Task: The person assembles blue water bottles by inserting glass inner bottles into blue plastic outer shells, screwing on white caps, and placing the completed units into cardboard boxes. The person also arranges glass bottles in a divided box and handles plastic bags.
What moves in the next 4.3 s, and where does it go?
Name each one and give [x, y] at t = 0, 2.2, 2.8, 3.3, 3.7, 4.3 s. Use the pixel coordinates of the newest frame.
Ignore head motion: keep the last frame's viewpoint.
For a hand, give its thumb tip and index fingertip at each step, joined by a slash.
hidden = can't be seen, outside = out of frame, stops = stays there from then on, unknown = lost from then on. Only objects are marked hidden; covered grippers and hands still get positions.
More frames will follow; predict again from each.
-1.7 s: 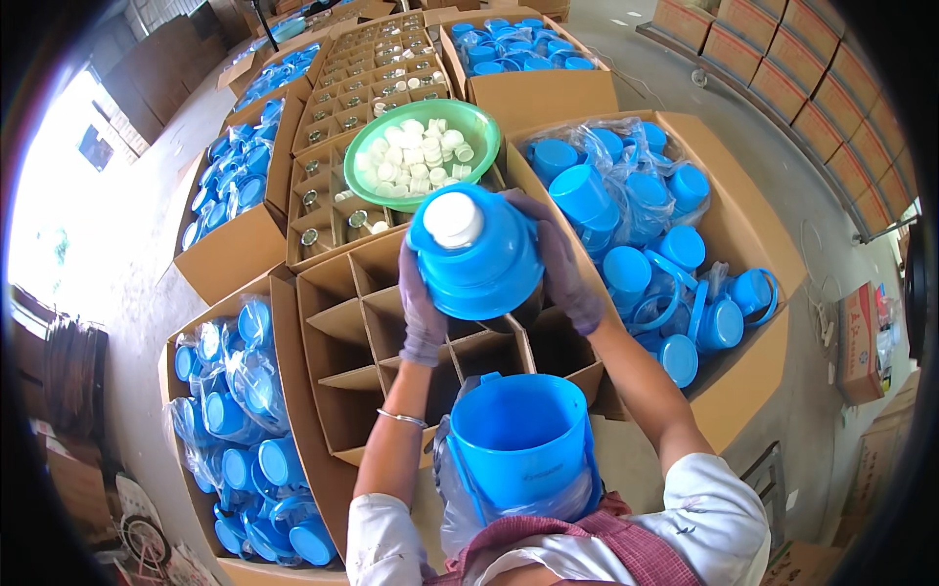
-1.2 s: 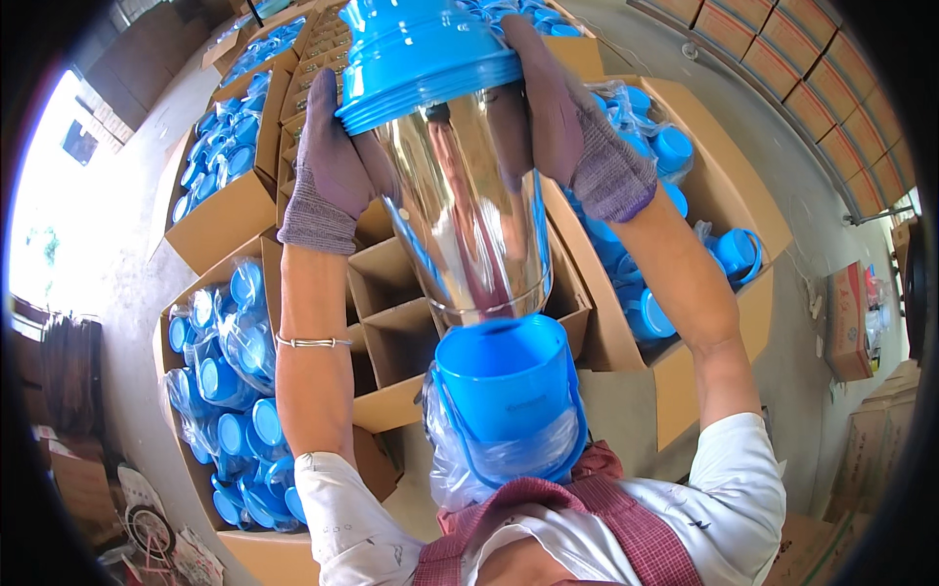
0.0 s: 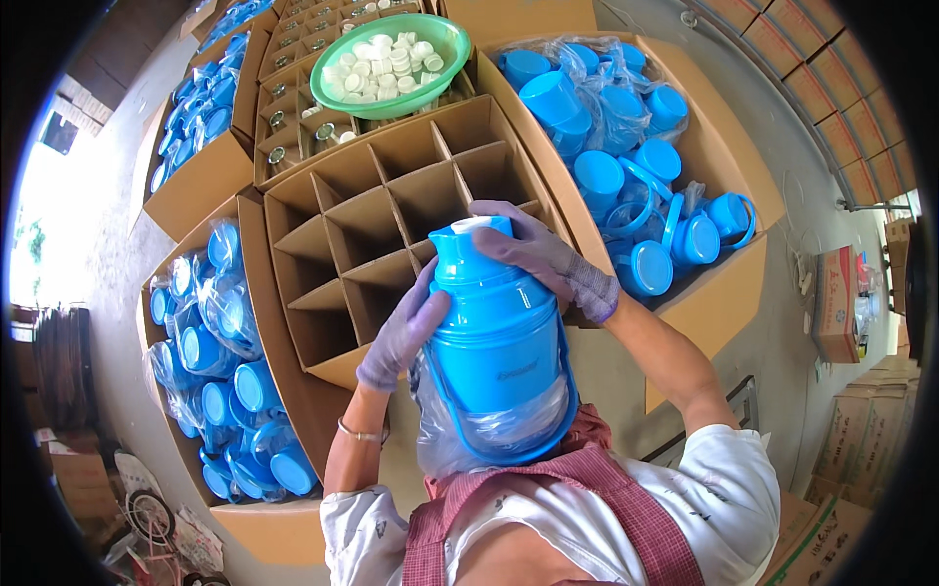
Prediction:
blue thermos shell in plastic bag: [499, 378] [534, 433] [542, 434] [527, 445] [528, 447] [480, 399]
blue thermos top with spout: [484, 275] [652, 391] [608, 410] [567, 426] [568, 419] [319, 437]
left hand: [449, 295]/[442, 257] [530, 448]/[539, 417] [510, 475]/[530, 446] [467, 472]/[497, 454] [451, 475]/[481, 475] [381, 419]/[371, 378]
right hand: [481, 239]/[475, 213] [667, 379]/[634, 291] [606, 386]/[580, 312] [557, 408]/[512, 336] [560, 416]/[509, 358] [618, 355]/[629, 318]

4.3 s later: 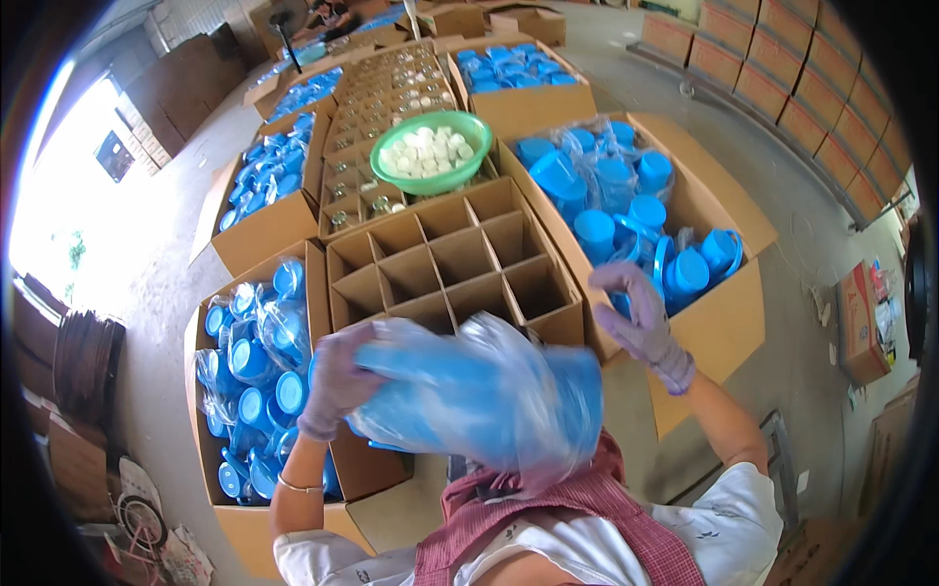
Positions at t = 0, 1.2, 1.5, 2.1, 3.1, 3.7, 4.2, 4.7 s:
blue thermos shell in plastic bag: [491, 403] [482, 379] [497, 373] [540, 396] [701, 174] [682, 232] [670, 221] [670, 221]
blue thermos top with spout: [352, 384] hidden hidden [423, 399] [683, 241] [681, 209] stops
blue cup lid: [555, 173] [555, 173] [555, 173] [555, 173] [555, 173] [555, 173] [541, 171] [642, 220]
left hand: [404, 375]/[401, 340] [382, 367]/[391, 357] [395, 360]/[403, 349] [444, 401]/[432, 384] [654, 232]/[667, 235] [546, 260]/[555, 263] [491, 292]/[496, 292] [447, 300]/[454, 294]
right hand: [585, 317]/[586, 285] [557, 361]/[544, 334] [573, 355]/[558, 333] [582, 376]/[573, 381] [680, 276]/[716, 226] [682, 215]/[689, 187] [529, 191]/[537, 159] [631, 235]/[644, 214]

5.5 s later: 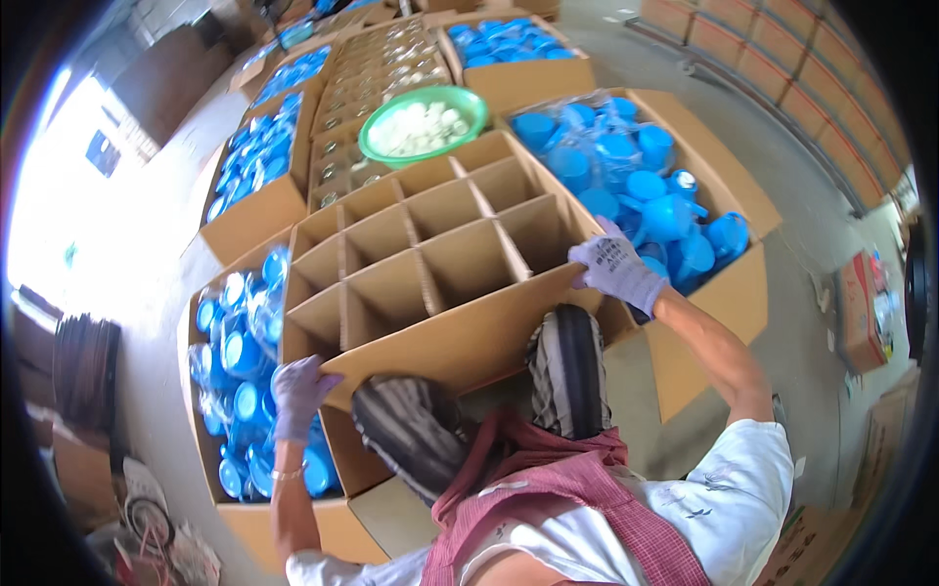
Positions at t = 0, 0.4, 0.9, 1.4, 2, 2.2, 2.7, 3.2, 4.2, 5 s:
empty cardboard box with dividers: [440, 271] [481, 240] [473, 46] [566, 108] [546, 109] [578, 110] [659, 112] [684, 113] [663, 153] [702, 190]
left hand: [341, 379]/[317, 375] [121, 415]/[116, 387] [172, 48]/[173, 17] [734, 124]/[734, 72] [690, 118]/[660, 98] outside outside outside/[682, 17] [660, 188]/[665, 157] [497, 251]/[490, 236]

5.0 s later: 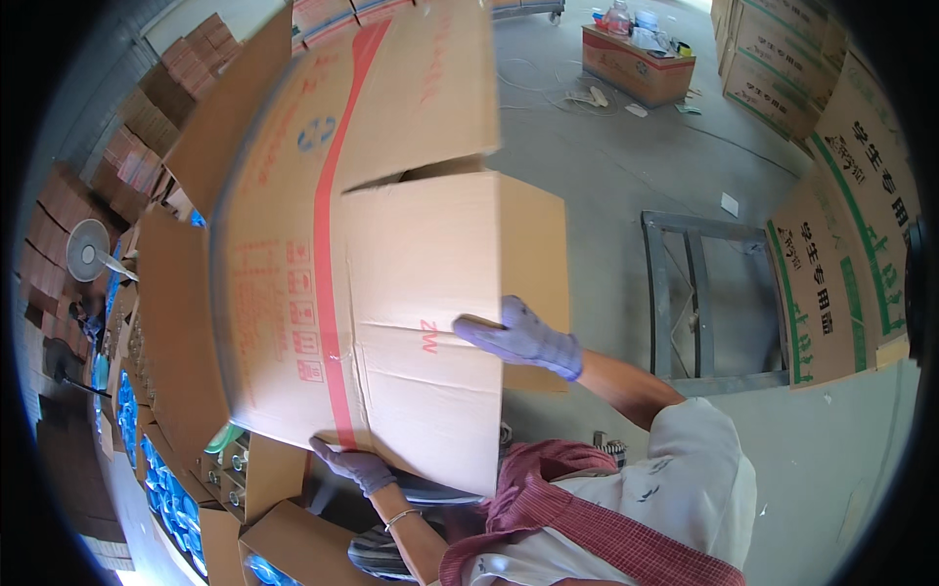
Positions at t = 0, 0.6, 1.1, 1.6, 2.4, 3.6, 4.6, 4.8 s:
empty cardboard box with dividers: [352, 249] [647, 188] [609, 292] hidden hidden hidden hidden hidden
white cap: hidden hidden hidden hidden hidden hidden [237, 452] [237, 503]
white cap: hidden hidden hidden hidden hidden [231, 411] [236, 359] [236, 362]
left hand: [317, 448]/[309, 435] [609, 420]/[614, 389] outside outside [265, 555]/[251, 554] [252, 454]/[237, 450] [243, 453]/[234, 452] [240, 498]/[227, 502]
right hand: [457, 332]/[464, 317] [778, 219]/[798, 219] [427, 502]/[415, 495] [443, 456]/[442, 452] [241, 390]/[261, 378] [239, 409]/[240, 395] [237, 351]/[239, 348] [240, 353]/[242, 350]

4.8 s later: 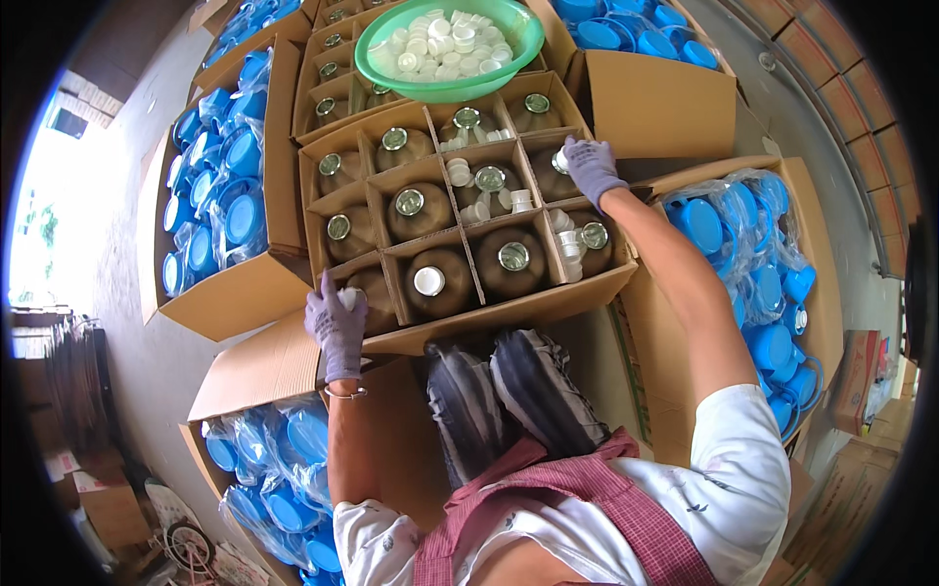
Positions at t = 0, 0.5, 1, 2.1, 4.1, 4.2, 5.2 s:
white cap: hidden [571, 243] hidden hidden [514, 252] stops
white cap: hidden hidden hidden hidden [509, 194] [463, 173] [338, 164]
left hand: [358, 294]/[330, 277] [373, 284]/[360, 269] [493, 207]/[467, 197] [366, 206]/[344, 200] [510, 210]/[491, 182] [472, 186]/[449, 167] [351, 175]/[323, 157]
right hand: [571, 153]/[573, 150] [569, 257]/[559, 224] [490, 269]/[497, 236] [395, 212]/[392, 193] [560, 185]/[566, 179] [547, 168]/[552, 161] [444, 117]/[455, 103]

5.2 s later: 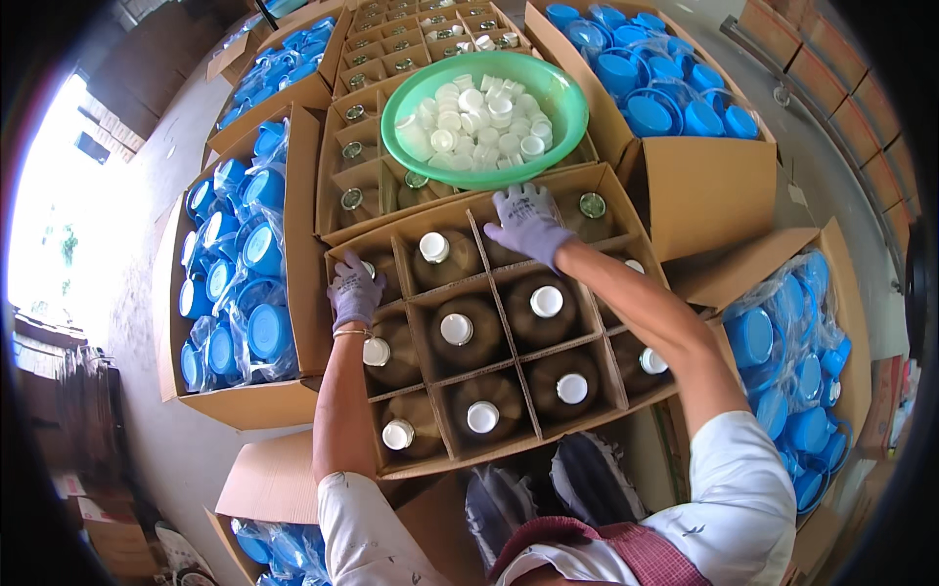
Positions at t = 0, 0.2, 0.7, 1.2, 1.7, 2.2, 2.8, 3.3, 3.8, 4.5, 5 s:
white cap: hidden hidden [583, 157] [587, 180] [590, 204] stops
blue thermos shell in plastic bag: hidden hidden hidden hidden outside outside hidden outside outside [522, 536] outside
blue cup lid: hidden hidden hidden hidden hidden hidden hidden [516, 520] [569, 495] [825, 377] [833, 384]
left hand: [380, 279]/[347, 258] [377, 282]/[344, 258] [378, 278]/[349, 256] [391, 302]/[367, 274] [414, 558]/[404, 548] outside unknown
right hand: [484, 223]/[495, 203] [499, 158]/[503, 146] [577, 168]/[581, 147] [533, 211]/[537, 182] [560, 428]/[544, 408] [566, 498]/[551, 475] outside/[490, 574] [641, 571]/[629, 537] [632, 511]/[612, 404] [817, 385]/[829, 376] [826, 401]/[839, 401]

